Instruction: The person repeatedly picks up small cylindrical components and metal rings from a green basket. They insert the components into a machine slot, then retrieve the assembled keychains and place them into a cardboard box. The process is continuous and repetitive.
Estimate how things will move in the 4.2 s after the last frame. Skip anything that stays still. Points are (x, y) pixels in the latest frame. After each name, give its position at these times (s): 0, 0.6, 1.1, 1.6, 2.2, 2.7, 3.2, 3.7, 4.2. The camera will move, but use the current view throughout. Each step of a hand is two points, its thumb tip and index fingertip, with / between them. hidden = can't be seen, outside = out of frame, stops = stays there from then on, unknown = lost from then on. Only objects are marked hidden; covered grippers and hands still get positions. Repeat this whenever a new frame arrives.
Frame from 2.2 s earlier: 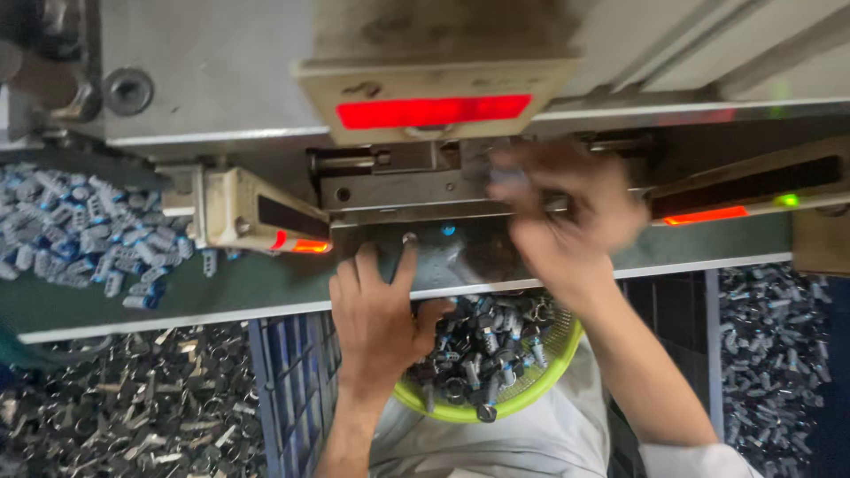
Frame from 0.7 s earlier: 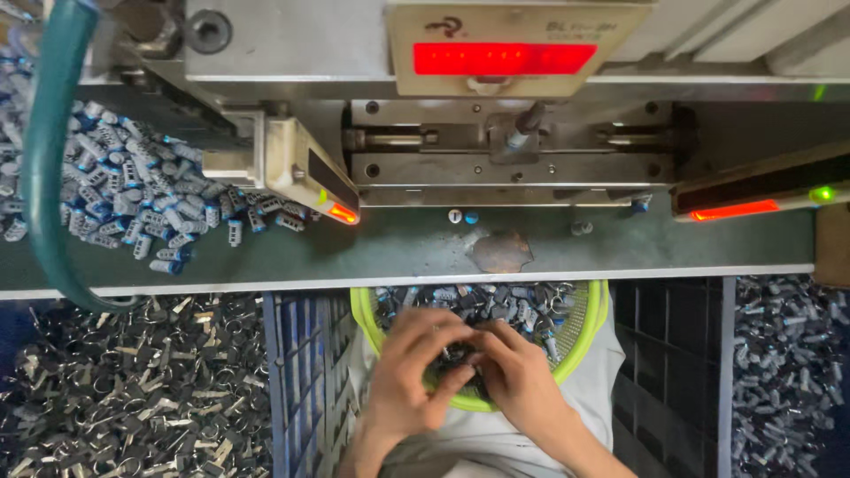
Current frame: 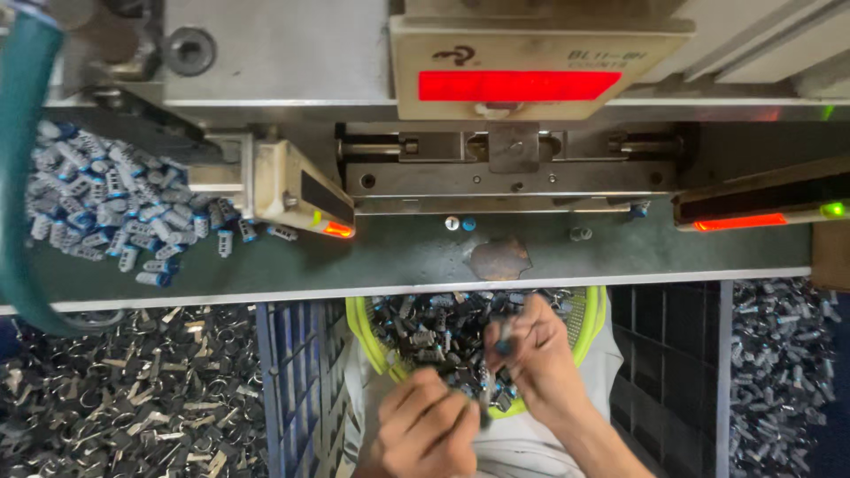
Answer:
grey lock cylinder with blue cap: (505, 337) (520, 139) (517, 147) (513, 154) hidden hidden hidden hidden hidden
grey lock cylinder with blue cap: hidden hidden hidden (496, 351) (561, 193) (537, 171) (514, 149) stops
black-headed key with ring: (459, 368) (460, 371) (462, 384) (478, 368) hidden hidden hidden hidden hidden
left hand: (478, 408)/(476, 406) (445, 363)/(455, 349) (459, 372)/(453, 369) (470, 368)/(477, 352) (500, 327)/(474, 250) (507, 294)/(476, 225) (506, 290)/(473, 224) (504, 302)/(464, 234) (476, 367)/(482, 347)
right hand: (501, 339)/(520, 325) (547, 134)/(547, 138) (490, 356)/(482, 323) (500, 360)/(514, 337) (562, 186)/(596, 185) (527, 141)/(525, 142) (557, 218)/(575, 206) (502, 349)/(511, 336) (492, 389)/(498, 364)

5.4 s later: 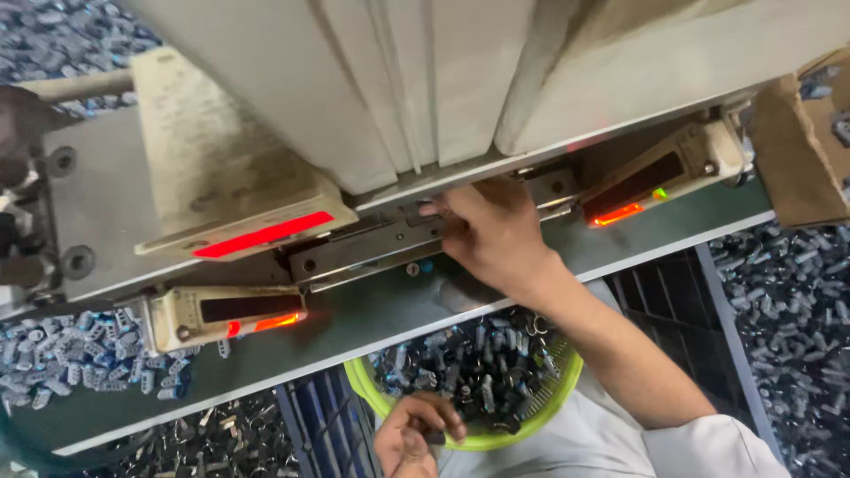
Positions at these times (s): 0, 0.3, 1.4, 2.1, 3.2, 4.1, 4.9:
grey lock cylinder with blue cap: hidden hidden (452, 407) (421, 168) (398, 185) (417, 191) hidden
grey lock cylinder with blue cap: hidden hidden hidden hidden hidden (545, 362) outside
left hand: (409, 428)/(439, 420) (421, 424)/(429, 418) (447, 420)/(433, 413) (385, 176)/(375, 159) (331, 49)/(319, 43) (513, 362)/(502, 362) unknown
right hand: (451, 211)/(427, 195) (488, 301)/(463, 300) (459, 418)/(465, 391) (443, 188)/(438, 169) (426, 201)/(413, 169) (550, 363)/(579, 336) outside

